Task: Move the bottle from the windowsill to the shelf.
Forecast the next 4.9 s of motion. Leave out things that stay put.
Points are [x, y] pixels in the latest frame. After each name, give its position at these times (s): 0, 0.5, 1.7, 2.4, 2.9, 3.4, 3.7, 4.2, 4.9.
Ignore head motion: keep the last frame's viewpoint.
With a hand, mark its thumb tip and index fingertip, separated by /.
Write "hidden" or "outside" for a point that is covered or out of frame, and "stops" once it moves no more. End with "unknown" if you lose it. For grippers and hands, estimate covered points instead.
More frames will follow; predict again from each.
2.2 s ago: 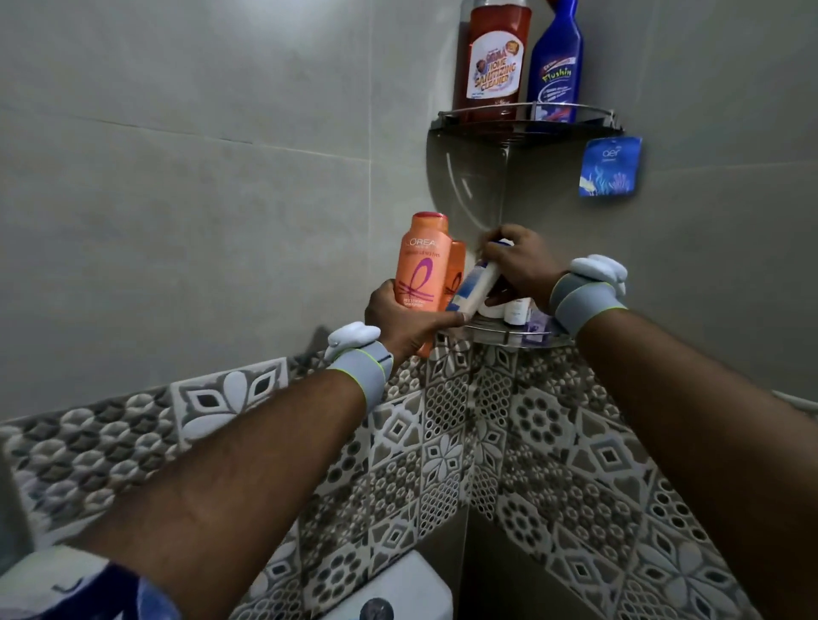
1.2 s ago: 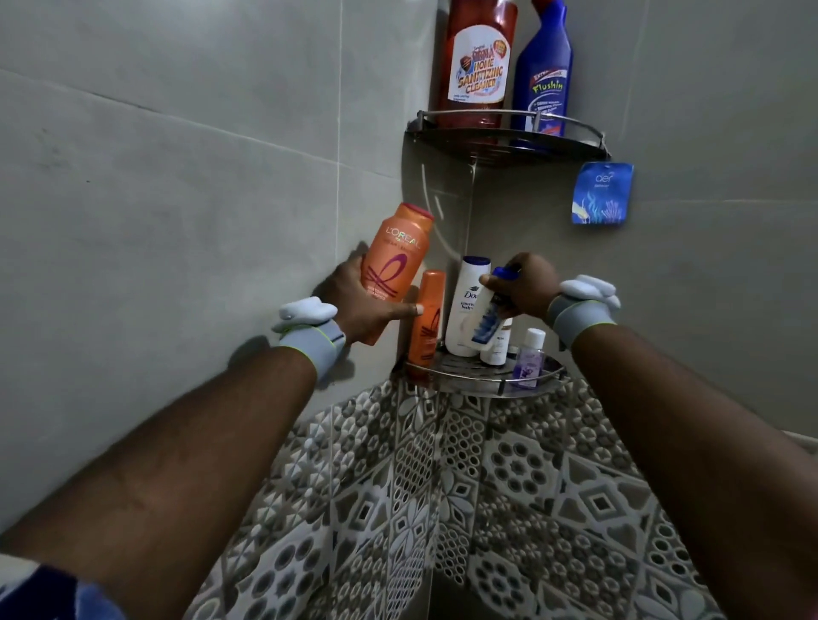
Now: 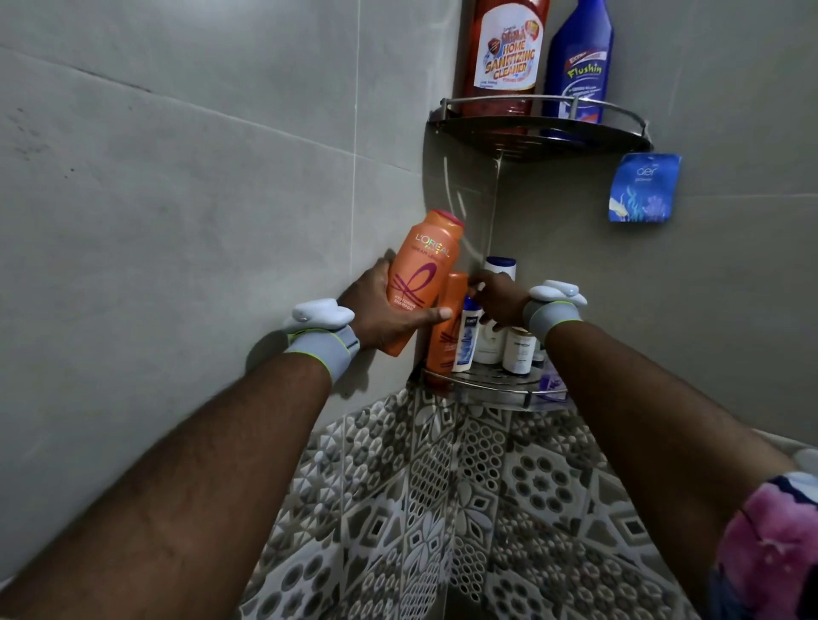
orange L'Oreal shampoo bottle: [418, 275] [471, 254] [591, 320] [580, 336] stops
small purple bottle with white cap: [552, 381] [552, 381] [552, 381] [552, 381] [558, 368] [549, 362] stops
left hand: [456, 310]/[415, 269] [516, 301]/[464, 272] [404, 301]/[419, 230] [400, 324]/[418, 232] [406, 305]/[419, 233] [411, 305]/[421, 232] [409, 301]/[420, 237] [460, 306]/[441, 251] unknown
right hand: [477, 289]/[470, 284] [469, 248]/[474, 249] [583, 313]/[604, 306] [590, 340]/[609, 311] [573, 365]/[587, 352] [549, 379]/[563, 360] [550, 378]/[564, 356] [610, 384]/[634, 367] unknown

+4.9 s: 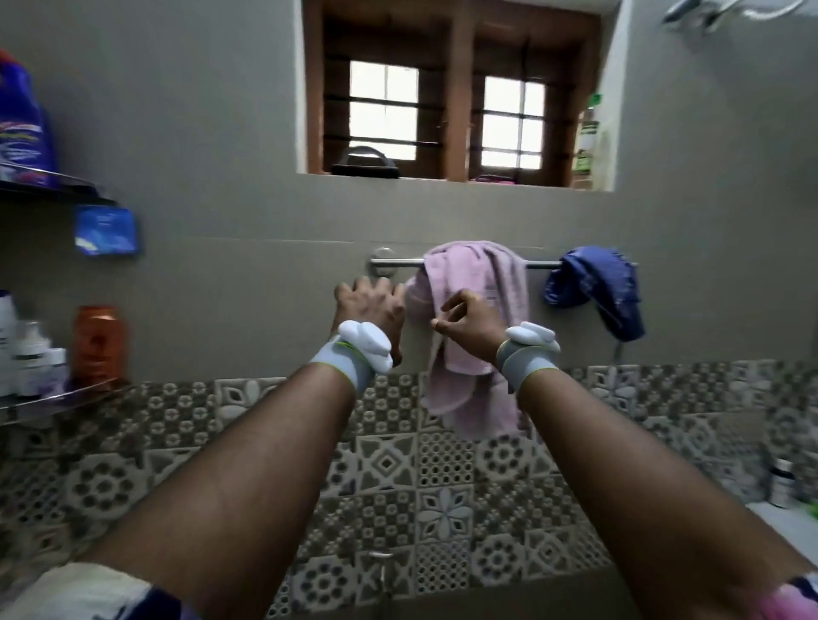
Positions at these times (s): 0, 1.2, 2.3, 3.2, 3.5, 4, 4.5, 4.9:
clear oil bottle with green cap: [585, 143] [585, 143] [583, 144] [736, 257] [800, 327] outside outside outside
left hand: [387, 341]/[392, 300] [541, 206]/[539, 197] [555, 184]/[545, 184] [742, 296]/[719, 270] [799, 383]/[779, 349] outside [809, 444]/[791, 446] outside
right hand: [430, 324]/[442, 314] [589, 205]/[595, 203] [575, 167]/[599, 153] [737, 243]/[758, 248] outside outside outside outside

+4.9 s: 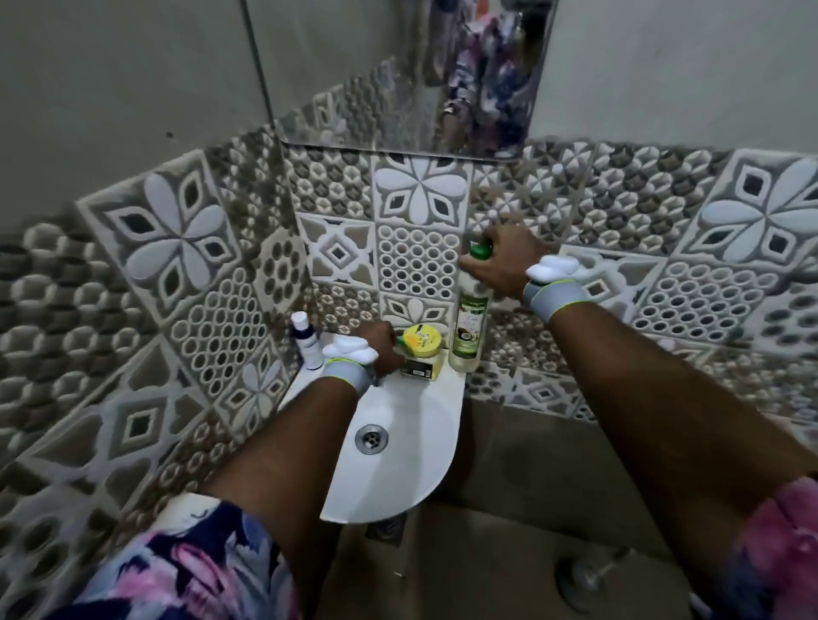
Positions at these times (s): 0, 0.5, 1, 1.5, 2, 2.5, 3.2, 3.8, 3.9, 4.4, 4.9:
clear oil bottle with green cap: [470, 313] [472, 330] [471, 324] [465, 332] [448, 332] [445, 336] [445, 336] hidden hidden hidden hidden
yellow jar: [421, 352] [429, 347] [430, 347] [422, 351] [383, 341] [386, 365] [331, 473] hidden hidden hidden hidden
left hand: [404, 359]/[394, 347] [438, 371]/[416, 320] [445, 353]/[410, 320] [443, 350]/[408, 331] [404, 340]/[369, 321] [402, 367]/[367, 329] [290, 455]/[313, 463] unknown
right hand: [453, 262]/[480, 262] [465, 305]/[480, 296] [461, 317]/[466, 306] [451, 364]/[462, 336] [439, 371]/[450, 342] [440, 395]/[443, 391] [339, 505]/[332, 460] unknown

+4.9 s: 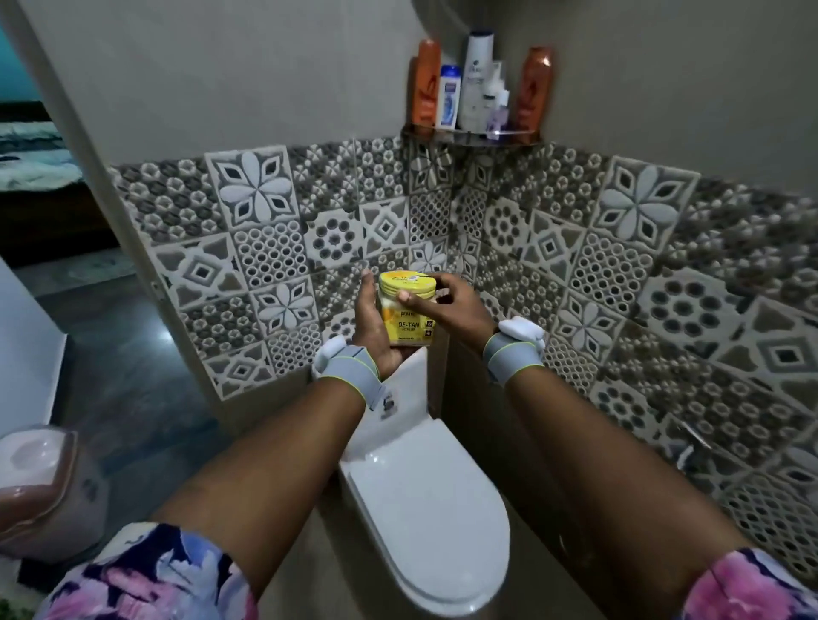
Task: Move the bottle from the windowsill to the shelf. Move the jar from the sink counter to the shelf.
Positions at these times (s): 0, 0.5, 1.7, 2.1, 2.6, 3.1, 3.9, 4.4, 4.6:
small purple bottle with white cap: [498, 114] [498, 114] [498, 114] [498, 114] [498, 114] [499, 129] [513, 132] [513, 132] hidden
yellow jar: [406, 307] [425, 194] [478, 128] [474, 132] [474, 130] [474, 130] [474, 130] [474, 130] hidden
left hand: [372, 272]/[427, 294] [388, 145]/[437, 166] [425, 128]/[426, 123] [428, 129]/[425, 122] [448, 131]/[447, 122] [454, 135]/[447, 120] [473, 134]/[471, 128] [615, 258]/[603, 259] [760, 388]/[737, 388]
right hand: [403, 300]/[414, 287] [403, 160]/[427, 172] [446, 104]/[479, 102] [441, 107]/[473, 104] [492, 103]/[506, 96] [497, 102]/[507, 100] [518, 101]/[525, 106] [649, 259]/[650, 280] [817, 404]/[811, 436]

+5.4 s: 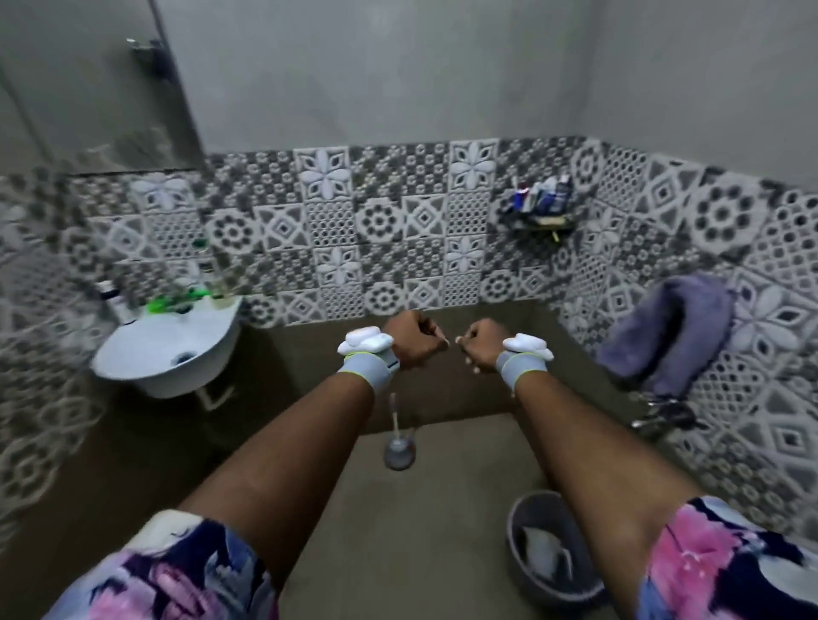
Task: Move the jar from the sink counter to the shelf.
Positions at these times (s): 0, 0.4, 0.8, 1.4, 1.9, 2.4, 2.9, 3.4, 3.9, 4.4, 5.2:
blue Colgate mouthwash bottle: [560, 196] [560, 196] [560, 196] [560, 196] [559, 194] [561, 193] [559, 196] [568, 199] [556, 160] [484, 165] [240, 254]
left hand: [444, 342]/[441, 348] [431, 254]/[429, 256] [481, 226]/[478, 229] [514, 220]/[511, 224] [519, 218]/[515, 224] [531, 203]/[522, 199] [530, 195]/[525, 196] [532, 195]/[526, 194] [536, 161]/[526, 171] [492, 168]/[479, 169] [241, 266]/[220, 262]
right hand: [458, 336]/[467, 357] [458, 276]/[458, 286] [519, 249]/[517, 256] [563, 203]/[568, 200] [561, 184]/[566, 166] [558, 190]/[566, 175] [560, 173]/[564, 178] [568, 176]/[578, 177] [562, 136]/[563, 138] [488, 141]/[488, 141] [236, 236]/[240, 230]

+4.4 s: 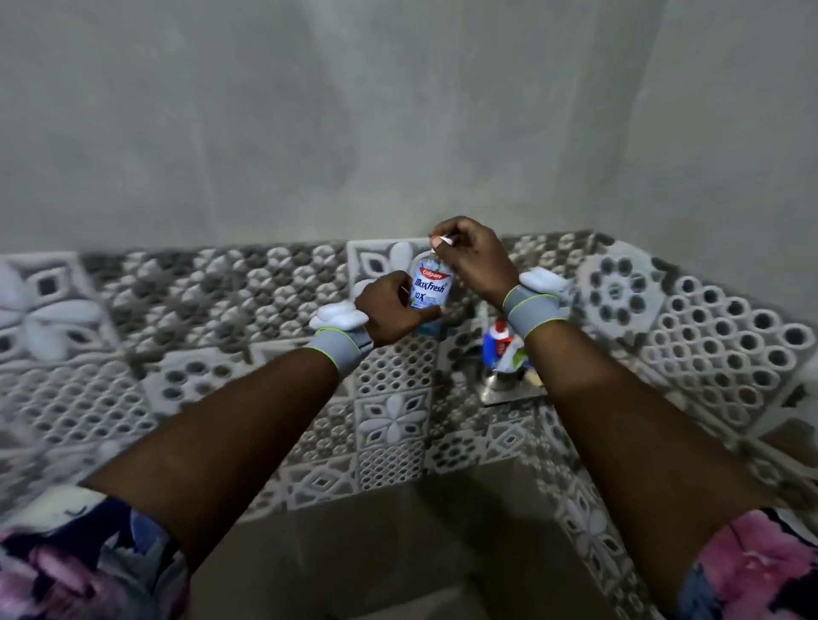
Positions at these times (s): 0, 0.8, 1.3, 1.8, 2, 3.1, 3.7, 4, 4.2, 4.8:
blue Colgate mouthwash bottle: [429, 286] outside outside outside outside outside outside outside outside hidden
left hand: [445, 308]/[417, 299] outside unknown
right hand: [437, 245]/[436, 242] outside outside outside outside outside outside outside outside [546, 476]/[550, 493]

